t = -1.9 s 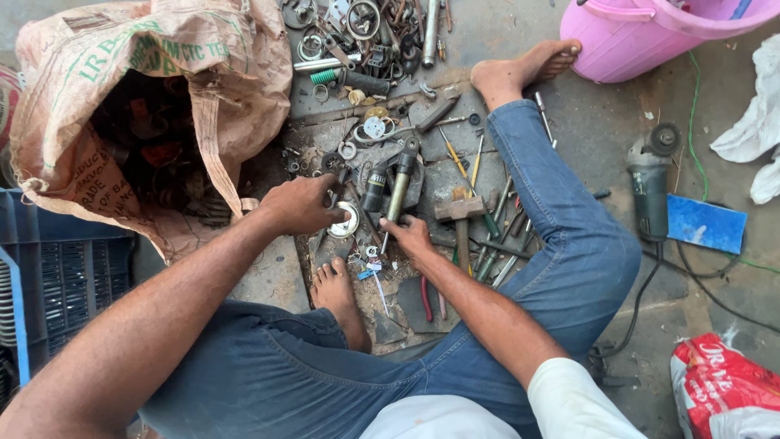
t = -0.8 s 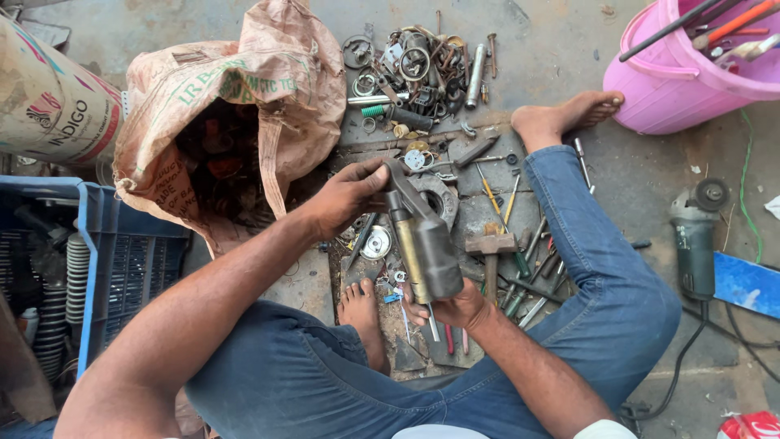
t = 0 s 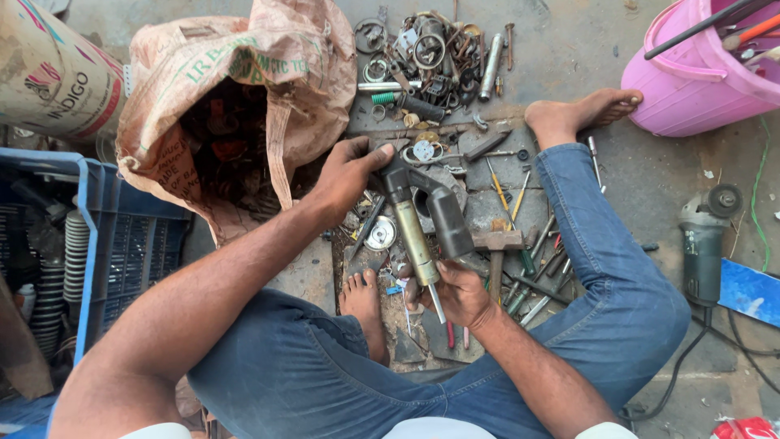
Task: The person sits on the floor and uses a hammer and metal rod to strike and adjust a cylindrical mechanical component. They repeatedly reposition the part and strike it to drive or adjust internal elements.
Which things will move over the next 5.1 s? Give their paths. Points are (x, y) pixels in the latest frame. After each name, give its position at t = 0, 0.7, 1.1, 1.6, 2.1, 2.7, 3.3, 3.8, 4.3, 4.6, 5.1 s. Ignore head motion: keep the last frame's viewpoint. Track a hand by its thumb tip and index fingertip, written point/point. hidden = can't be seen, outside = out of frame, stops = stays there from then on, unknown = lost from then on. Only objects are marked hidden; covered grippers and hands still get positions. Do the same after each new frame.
brass and black shock absorber with side reservoir: (420, 234) (413, 234) (413, 235) (424, 238) (434, 221) (430, 239) (433, 223) (436, 212) (439, 211) (441, 217) (447, 226)
wooden-handled hammer: (496, 256) (496, 256) (496, 256) (496, 256) (496, 256) (496, 256) (528, 258) (502, 253) (500, 248) (505, 256) (519, 176)
left hand: (390, 148)/(390, 161) (383, 155)/(384, 172) (384, 159)/(385, 176) (397, 154)/(407, 162) (393, 172)/(391, 180) (387, 223)/(383, 230) (428, 212)/(413, 214) (422, 223)/(402, 197) (423, 230)/(397, 210) (426, 238)/(400, 213) (432, 246)/(408, 232)
right hand: (440, 261)/(403, 267) (441, 261)/(404, 268) (443, 264)/(407, 261) (443, 275)/(411, 270) (451, 260)/(441, 249) (455, 263)/(453, 249) (496, 259)/(513, 254) (496, 269)/(507, 262) (483, 252)/(486, 256) (487, 264)/(486, 269) (509, 225)/(509, 222)

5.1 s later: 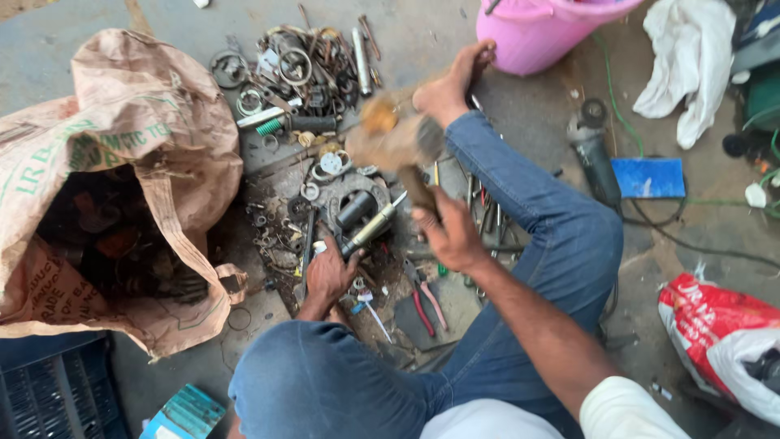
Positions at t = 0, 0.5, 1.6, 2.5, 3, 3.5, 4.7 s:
brass and black shock absorber with side reservoir: (367, 226) (369, 233) (364, 225) (357, 226) (356, 225) (354, 221) (328, 216)
wooden-handled hammer: (406, 165) (390, 174) (393, 158) (404, 195) (429, 156) (408, 150) (429, 239)
left hand: (361, 251)/(332, 248) (362, 261)/(335, 255) (359, 254)/(329, 245) (356, 257)/(322, 245) (353, 253)/(322, 242) (350, 252)/(317, 241) (297, 220)/(290, 211)
right hand: (417, 213)/(417, 207) (408, 212)/(419, 209) (414, 200)/(420, 208) (397, 226)/(403, 209) (424, 209)/(425, 206) (427, 205)/(430, 208) (419, 262)/(425, 270)

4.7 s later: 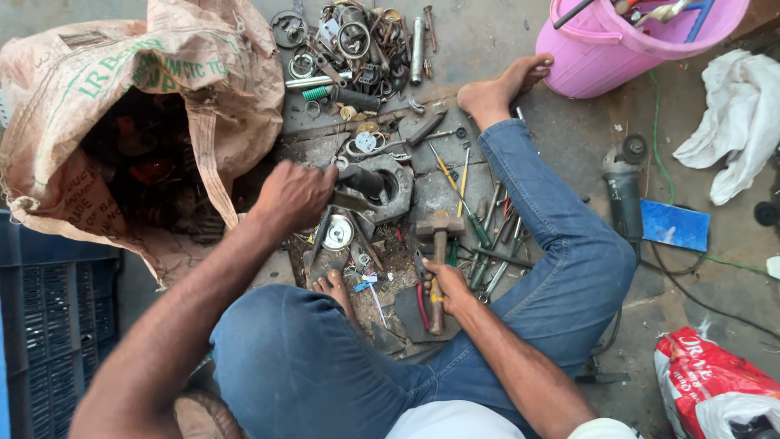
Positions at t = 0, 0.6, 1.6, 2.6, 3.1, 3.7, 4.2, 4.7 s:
brass and black shock absorber with side reservoir: (351, 191) (365, 154) (342, 148) (467, 138) (448, 164) (441, 181) (445, 184) (434, 195)
wooden-handled hammer: (440, 241) (437, 243) (427, 239) (461, 264) stops
left hand: (322, 188)/(317, 178) (353, 157)/(346, 144) (343, 152)/(313, 145) (420, 188)/(401, 157) (430, 205)/(409, 136) (427, 196)/(413, 142) (437, 213)/(408, 132) (436, 213)/(408, 116)
right hand: (424, 262)/(428, 271) (416, 260)/(419, 265) (406, 261)/(414, 268) (515, 129)/(509, 116) (493, 200)/(517, 163) (470, 230)/(505, 187) (469, 236)/(505, 196) (540, 196)/(518, 160)

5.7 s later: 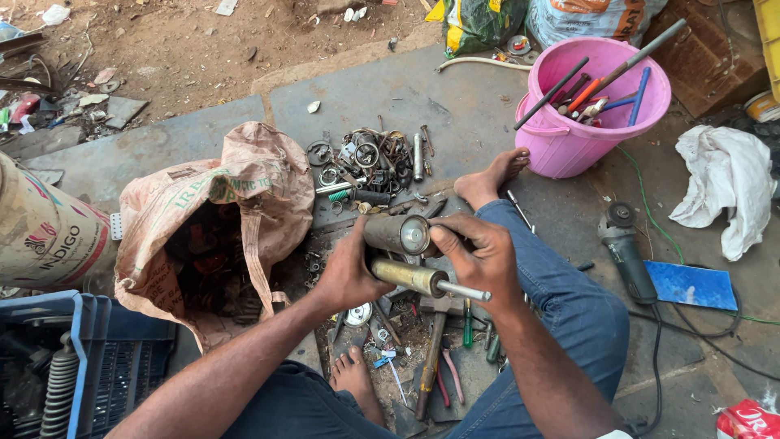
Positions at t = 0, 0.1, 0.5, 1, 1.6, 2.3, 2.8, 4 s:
brass and black shock absorber with side reservoir: (403, 262) (403, 266) (397, 255) (385, 238) (395, 238) (421, 230) (420, 236) (414, 277)
left hand: (396, 279)/(372, 209) (395, 287)/(381, 218) (391, 300)/(394, 232) (373, 293)/(413, 268) (380, 288)/(407, 263) (398, 294)/(402, 255) (370, 278)/(372, 205) (365, 279)/(388, 226)
right hand: (434, 232)/(428, 225) (436, 231)/(429, 226) (422, 254)/(427, 214) (414, 247)/(423, 209) (419, 246)/(427, 211) (435, 238)/(441, 211) (423, 258)/(427, 241) (444, 316)/(439, 296)

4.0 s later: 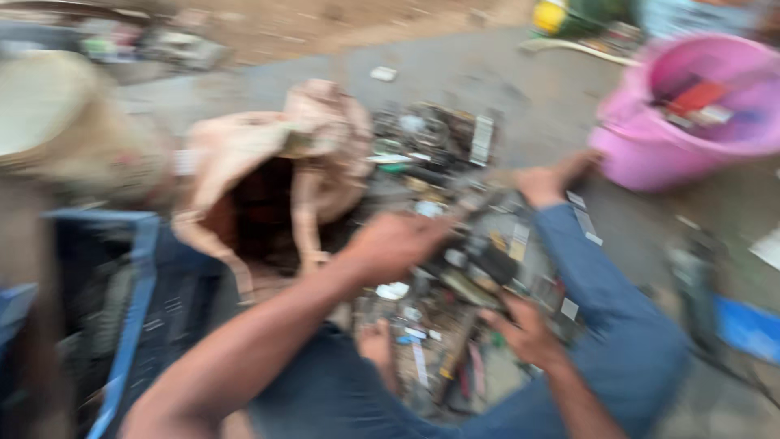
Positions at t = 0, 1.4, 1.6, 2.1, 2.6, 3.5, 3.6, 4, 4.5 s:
brass and black shock absorber with side reservoir: (469, 271) (439, 218) (441, 224) (440, 231) (425, 227) (408, 272) (406, 271) (410, 274) (411, 275)
left hand: (417, 260)/(455, 213) (445, 251)/(443, 240) (442, 252)/(441, 239) (441, 255)/(439, 243) (431, 237)/(424, 227) (394, 285)/(396, 278) (392, 285)/(395, 278) (397, 288)/(399, 278) (399, 295)/(400, 282)
right hand: (485, 314)/(482, 292) (476, 334)/(488, 307) (462, 338)/(472, 313) (463, 339)/(469, 311) (465, 337)/(473, 311) (471, 347)/(480, 330) stops

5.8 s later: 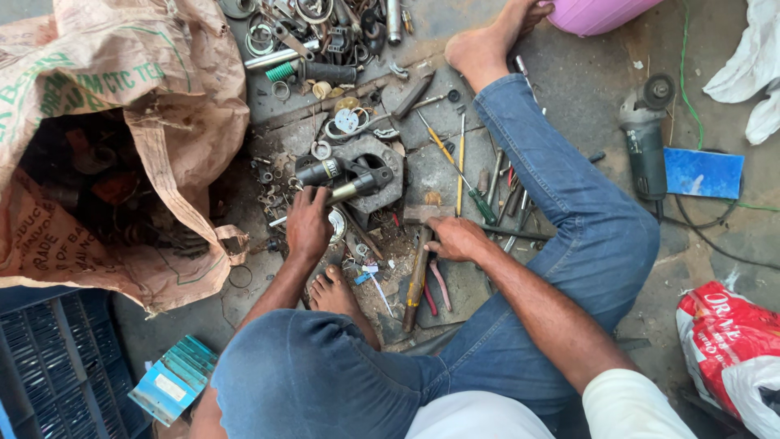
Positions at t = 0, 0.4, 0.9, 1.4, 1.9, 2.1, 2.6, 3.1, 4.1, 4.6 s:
brass and black shock absorber with side reservoir: (339, 188) (345, 191) (354, 197) (353, 198) (332, 179) (339, 165) (351, 148) (347, 146) (339, 175) (339, 174)
left hand: (319, 215)/(326, 198) (327, 219)/(336, 198) (352, 218)/(345, 204) (346, 224)/(358, 195) (322, 196)/(337, 174) (325, 181)/(345, 160) (342, 157)/(360, 150) (336, 158)/(360, 149) (329, 189)/(345, 169) (328, 188)/(343, 167)

